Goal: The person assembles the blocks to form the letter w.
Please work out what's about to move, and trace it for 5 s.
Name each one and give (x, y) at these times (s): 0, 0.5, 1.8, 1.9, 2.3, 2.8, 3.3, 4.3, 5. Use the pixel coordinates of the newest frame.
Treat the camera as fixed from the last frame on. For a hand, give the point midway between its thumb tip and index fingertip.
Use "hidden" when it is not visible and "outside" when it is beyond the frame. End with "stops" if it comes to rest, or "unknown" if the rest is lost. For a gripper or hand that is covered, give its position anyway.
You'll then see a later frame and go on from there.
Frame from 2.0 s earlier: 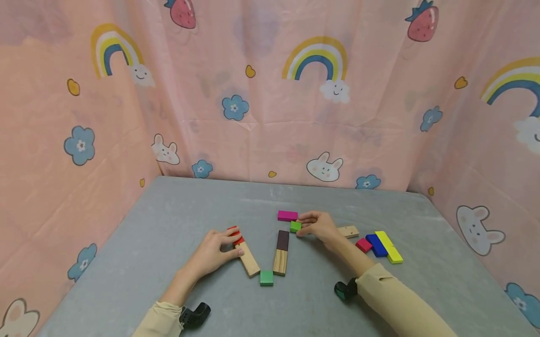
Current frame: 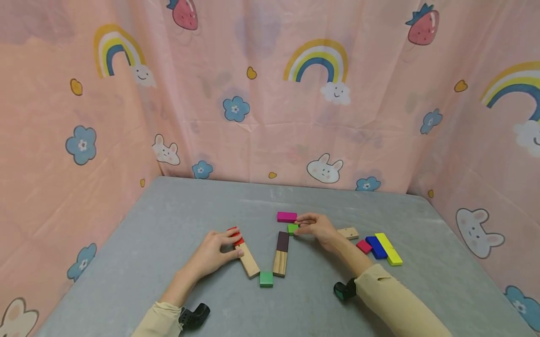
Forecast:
magenta rectangular block: (287, 217) (287, 217) (289, 216) (289, 216) (288, 216) (290, 216) (291, 216) (311, 221) (306, 248)
right hand: (303, 225) (300, 211) (297, 212) (296, 212) (295, 212) (295, 213) (298, 214) (317, 218) (313, 243)

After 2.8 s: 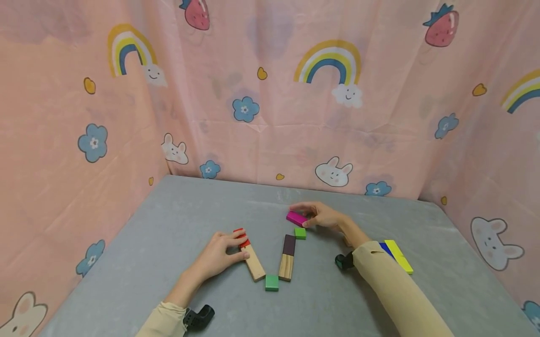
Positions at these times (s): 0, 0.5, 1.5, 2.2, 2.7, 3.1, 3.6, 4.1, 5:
magenta rectangular block: (297, 219) (299, 219) (319, 225) (313, 253) stops
right hand: (303, 216) (306, 217) (325, 222) (320, 248) stops

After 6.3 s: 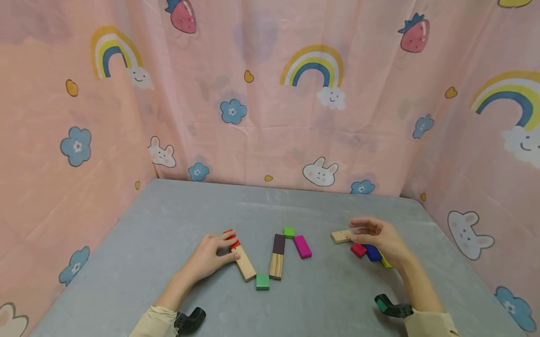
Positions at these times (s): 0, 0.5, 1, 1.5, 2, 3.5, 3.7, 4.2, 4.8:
pale wooden block with dark specks: (342, 236) (342, 236) (341, 236) (339, 238) (328, 242) (328, 243) (328, 243) (328, 243) (333, 241)
right hand: (357, 228) (355, 228) (352, 231) (348, 234) (341, 239) (333, 240) (333, 239) (333, 240) (337, 237)

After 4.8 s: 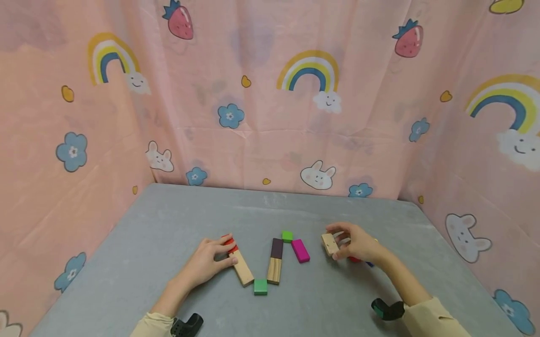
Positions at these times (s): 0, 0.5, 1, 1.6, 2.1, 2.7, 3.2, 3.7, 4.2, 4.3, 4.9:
pale wooden block with dark specks: (330, 244) (329, 256) (314, 271) (314, 271) (311, 271) (307, 270) stops
right hand: (335, 240) (335, 252) (320, 267) (322, 267) (319, 265) (315, 266) stops

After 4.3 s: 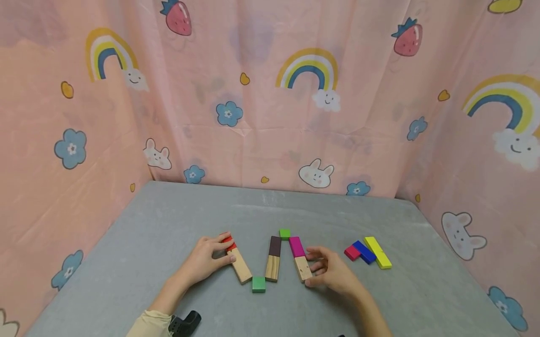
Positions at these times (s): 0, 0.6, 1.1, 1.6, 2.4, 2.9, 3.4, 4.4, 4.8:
small red square block: (352, 253) (352, 253) (352, 253) (352, 253) (348, 252) (347, 250) (347, 246) (321, 285) (320, 286)
right hand: (311, 264) (311, 263) (348, 252) (362, 249) (355, 249) (355, 247) (351, 243) (329, 281) (328, 283)

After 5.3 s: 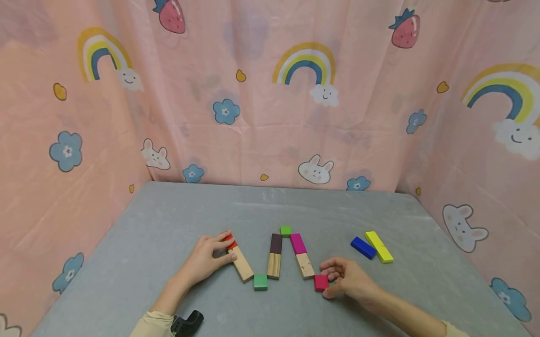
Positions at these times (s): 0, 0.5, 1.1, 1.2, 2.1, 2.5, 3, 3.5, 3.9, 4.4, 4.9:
long yellow block: (380, 247) (380, 247) (380, 247) (380, 247) (380, 247) (380, 247) (380, 247) (379, 249) (379, 248) (379, 241) (366, 238)
right hand: (329, 281) (328, 280) (329, 281) (328, 281) (348, 259) (388, 239) (385, 242) (384, 243) (385, 242) (388, 237) (379, 231)

